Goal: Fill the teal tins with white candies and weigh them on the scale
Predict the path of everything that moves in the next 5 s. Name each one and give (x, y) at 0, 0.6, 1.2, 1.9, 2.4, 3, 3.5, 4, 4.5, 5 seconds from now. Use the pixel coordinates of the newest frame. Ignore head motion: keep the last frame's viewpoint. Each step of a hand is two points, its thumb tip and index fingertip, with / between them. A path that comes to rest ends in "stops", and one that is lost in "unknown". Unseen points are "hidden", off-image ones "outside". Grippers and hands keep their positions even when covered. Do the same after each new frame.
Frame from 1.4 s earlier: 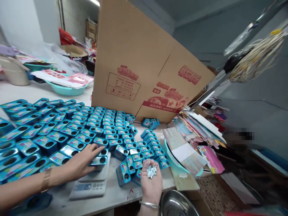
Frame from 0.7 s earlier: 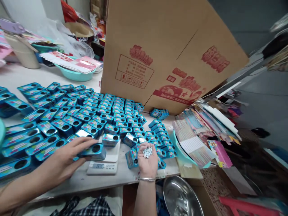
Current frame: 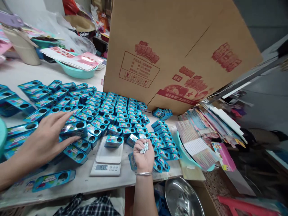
handful of white candies: (144, 148) (136, 146) (127, 143) (130, 145) (141, 145) (138, 143) (133, 141) (131, 140) (134, 142) (139, 143)
teal tin: (114, 142) (114, 140) (124, 135) (120, 136) (114, 144) stops
left hand: (79, 133)/(75, 113) (110, 143)/(115, 138) (119, 138)/(130, 140) (115, 138)/(123, 132) (110, 148)/(115, 134) (104, 149)/(107, 129) (111, 148)/(115, 133) (118, 149)/(122, 139) (116, 149)/(121, 135) (118, 146)/(121, 138)
right hand: (146, 138)/(148, 143) (142, 140)/(141, 142) (131, 136)/(131, 136) (134, 138)/(135, 139) (144, 138)/(146, 140) (141, 135)/(141, 138) (140, 133)/(139, 136) (138, 131)/(136, 135) (138, 132)/(139, 136) (143, 133)/(143, 138)

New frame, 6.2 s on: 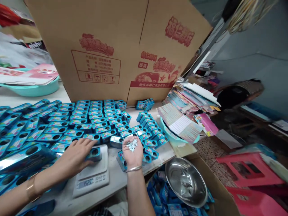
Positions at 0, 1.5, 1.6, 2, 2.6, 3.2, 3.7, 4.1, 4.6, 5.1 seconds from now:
handful of white candies: (132, 145) (148, 154) (141, 152) (138, 155) (124, 149) (111, 143) (113, 148) (105, 145) (104, 144) (117, 143)
teal tin: (25, 161) (16, 165) (22, 162) (79, 156) (88, 156) (88, 156) (91, 156) (89, 138) (94, 137) (89, 156)
left hand: (94, 156)/(98, 146) (27, 156)/(29, 128) (18, 168)/(24, 144) (74, 160)/(80, 150) (43, 171)/(43, 144) (66, 168)/(73, 148) (83, 161)/(90, 151) (83, 144)/(98, 139) (88, 139)/(100, 134) (87, 160)/(91, 150)
right hand: (136, 136)/(137, 139) (149, 145)/(153, 148) (142, 143)/(146, 146) (139, 143)/(143, 148) (128, 138)/(128, 141) (114, 133)/(112, 137) (119, 138)/(116, 141) (110, 136)/(110, 138) (110, 135)/(108, 135) (121, 135)/(120, 137)

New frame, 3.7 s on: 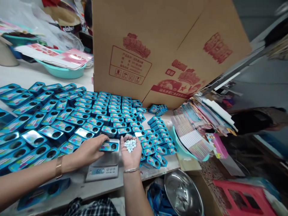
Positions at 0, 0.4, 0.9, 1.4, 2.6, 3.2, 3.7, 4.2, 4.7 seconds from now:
handful of white candies: (130, 145) (123, 141) (123, 139) (135, 141) (123, 140) (125, 142) stops
teal tin: (108, 147) (115, 131) (119, 132) (107, 146) (108, 147) (109, 147) (107, 146) hidden hidden
left hand: (102, 150)/(109, 143) (110, 135)/(123, 134) (114, 131)/(124, 130) (106, 150)/(109, 142) (108, 153)/(114, 137) (111, 152)/(115, 141) (112, 146)/(114, 140) (119, 145)/(116, 146) (117, 144)/(115, 146)
right hand: (136, 137)/(135, 139) (128, 132)/(129, 134) (128, 131)/(128, 132) (139, 135)/(140, 136) (130, 130)/(128, 134) (131, 132)/(129, 136) (130, 133)/(129, 137) (131, 134)/(130, 139) (128, 134)/(128, 138)

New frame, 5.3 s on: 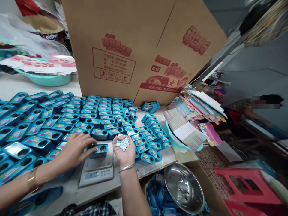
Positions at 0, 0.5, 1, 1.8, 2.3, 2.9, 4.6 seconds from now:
handful of white candies: (123, 143) (129, 145) (140, 147) (165, 155) (165, 154) (167, 157) hidden
teal tin: (98, 150) (100, 150) (100, 147) (138, 121) (137, 121) hidden (153, 99)
left hand: (98, 148)/(96, 145) (104, 148)/(102, 147) (103, 149)/(106, 141) (142, 120)/(142, 116) (139, 121)/(135, 114) (147, 117)/(144, 113) (154, 105)/(154, 99)
right hand: (128, 136)/(128, 139) (134, 137)/(134, 140) (144, 139)/(146, 142) (168, 147)/(170, 151) (168, 147)/(169, 151) (172, 150)/(172, 154) unknown

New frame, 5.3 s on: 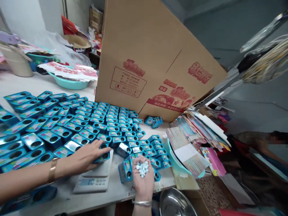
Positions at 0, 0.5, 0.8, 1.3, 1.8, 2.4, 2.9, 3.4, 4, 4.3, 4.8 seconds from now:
handful of white candies: (143, 168) (138, 165) (138, 166) (139, 166) (138, 166) (136, 165) (134, 163) (125, 155) (122, 151) (122, 153) (130, 153)
teal tin: (100, 147) (100, 148) (99, 148) (97, 147) (87, 148) (59, 136) (59, 132) stops
left hand: (96, 163)/(109, 149) (101, 151)/(107, 143) (102, 151)/(110, 146) (104, 152)/(100, 151) (102, 145)/(93, 149) (73, 130)/(68, 129) (71, 131)/(68, 123) (101, 165)/(107, 145) (111, 153)/(114, 151) (115, 151)/(114, 155) (107, 151)/(107, 152)
right hand: (146, 157)/(149, 162) (141, 154)/(144, 159) (141, 155)/(144, 159) (142, 155)/(145, 160) (141, 155)/(144, 160) (138, 154)/(142, 158) (137, 153)/(140, 157) (131, 146)/(131, 149) (128, 143)/(127, 147) (128, 144)/(126, 148) (134, 146)/(135, 149)

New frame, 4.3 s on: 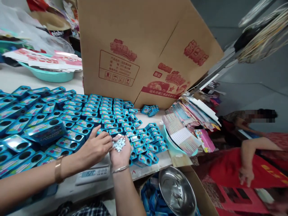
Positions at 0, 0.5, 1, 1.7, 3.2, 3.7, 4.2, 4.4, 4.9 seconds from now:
handful of white candies: (119, 144) (127, 143) (148, 153) (165, 158) (125, 145) (119, 142) (123, 144) (113, 136) hidden
teal tin: (98, 150) (99, 149) (119, 123) (139, 113) hidden hidden hidden hidden hidden
teal tin: (46, 132) (46, 132) (46, 132) (46, 132) (46, 132) (46, 132) (99, 142) (80, 133) outside
left hand: (112, 144)/(112, 147) (103, 144)/(103, 145) (123, 128)/(125, 121) (142, 114)/(143, 105) (54, 152)/(34, 119) (82, 152)/(87, 132) (95, 146)/(99, 137) (77, 139)/(78, 129) unknown
right hand: (124, 135)/(123, 139) (131, 136)/(132, 139) (152, 144)/(152, 149) (167, 152)/(169, 155) (130, 136)/(129, 140) (125, 132)/(124, 137) (127, 135)/(127, 138) (117, 126)/(116, 129) outside

